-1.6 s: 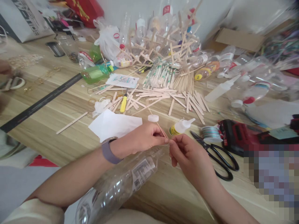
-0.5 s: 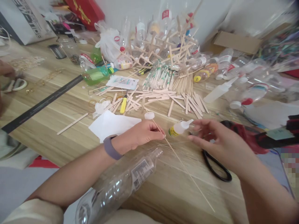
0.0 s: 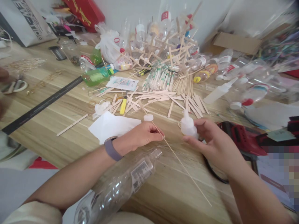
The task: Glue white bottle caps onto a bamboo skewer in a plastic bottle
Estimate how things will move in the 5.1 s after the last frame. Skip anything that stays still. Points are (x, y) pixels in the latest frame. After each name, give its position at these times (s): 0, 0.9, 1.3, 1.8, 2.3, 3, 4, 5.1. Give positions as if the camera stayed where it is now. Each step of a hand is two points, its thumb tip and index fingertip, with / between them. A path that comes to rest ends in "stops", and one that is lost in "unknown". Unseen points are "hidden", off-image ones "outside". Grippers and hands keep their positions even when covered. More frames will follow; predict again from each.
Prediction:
glue bottle with yellow label: (188, 126) (203, 134) (196, 138) (194, 140) (192, 144) (205, 139) (196, 140) (198, 137)
right hand: (182, 135)/(187, 128) (192, 137)/(196, 129) (182, 141)/(188, 132) (179, 143)/(184, 134) (177, 146)/(182, 135) (187, 140)/(194, 130) (180, 141)/(187, 133) (182, 137)/(188, 132)

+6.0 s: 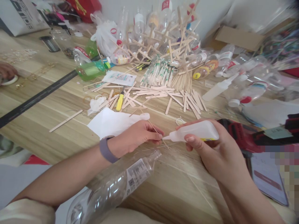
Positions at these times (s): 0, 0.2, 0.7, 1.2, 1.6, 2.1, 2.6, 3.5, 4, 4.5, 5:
glue bottle with yellow label: (195, 132) (195, 132) (196, 133) (196, 134) (197, 134) (198, 132) (198, 134) (199, 136) (200, 136) (200, 137) (199, 139)
right hand: (182, 133)/(185, 129) (182, 133)/(185, 130) (183, 135)/(184, 131) (182, 136)/(184, 132) (182, 135)/(184, 133) (184, 132)/(184, 131) (184, 136)/(187, 132) (183, 137)/(188, 134) (183, 137)/(188, 135) (184, 137)/(187, 133) (181, 140)/(186, 136)

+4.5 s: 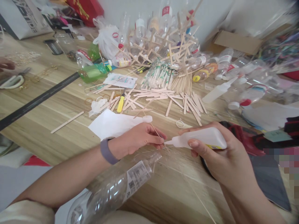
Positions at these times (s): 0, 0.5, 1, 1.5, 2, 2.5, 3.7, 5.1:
glue bottle with yellow label: (200, 139) (199, 141) (206, 137) (204, 138) (202, 139) (205, 138) (199, 138) (198, 139)
right hand: (184, 139)/(187, 136) (181, 142)/(186, 138) (190, 135)/(194, 134) (187, 136)/(190, 134) (186, 138)/(189, 135) (188, 135)/(192, 134) (183, 137)/(187, 135) (182, 138)/(186, 137)

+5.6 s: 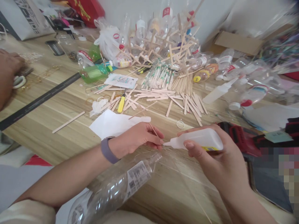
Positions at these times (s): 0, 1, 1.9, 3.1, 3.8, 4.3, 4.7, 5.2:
glue bottle with yellow label: (198, 140) (198, 142) (200, 142) (202, 137) (208, 142) (206, 144) (203, 143) (202, 143)
right hand: (182, 138)/(186, 138) (181, 139)/(185, 139) (183, 140)/(187, 140) (187, 134)/(190, 137) (190, 137)/(194, 137) (186, 140)/(193, 137) (185, 140)/(190, 138) (183, 141)/(187, 139)

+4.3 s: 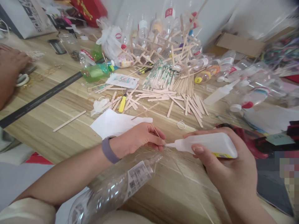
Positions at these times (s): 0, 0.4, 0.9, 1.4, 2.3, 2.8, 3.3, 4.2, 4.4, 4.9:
bamboo skewer with white bottle cap: (178, 168) (177, 168) (178, 169) (178, 168) (178, 169) (178, 169) (178, 168) (183, 174) (183, 175) (175, 158)
glue bottle with yellow label: (207, 145) (204, 144) (203, 144) (205, 145) (207, 145) (204, 145) (192, 136) (179, 127) (173, 125) (173, 127)
right hand: (187, 140)/(195, 138) (186, 141)/(191, 139) stops

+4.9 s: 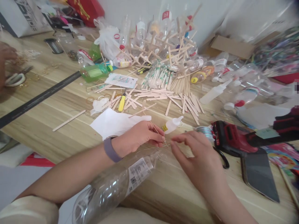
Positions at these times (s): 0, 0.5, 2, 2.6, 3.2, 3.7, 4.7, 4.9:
bamboo skewer with white bottle cap: (174, 153) (165, 140) (166, 139) (178, 160) (178, 162) (178, 159) (181, 161) (182, 160)
left hand: (166, 140)/(165, 136) (169, 141)/(165, 138) (169, 139)/(165, 135) (168, 139)/(167, 134) (167, 139)/(167, 131) (166, 133)/(167, 127) (167, 136)/(167, 140) (169, 138)/(168, 143)
right hand: (175, 141)/(175, 142) (166, 143)/(166, 143) (167, 140)/(167, 144) (167, 138)/(172, 138) (167, 137)/(168, 139) (167, 140)/(158, 146) (169, 137)/(169, 144) (169, 137)/(171, 147)

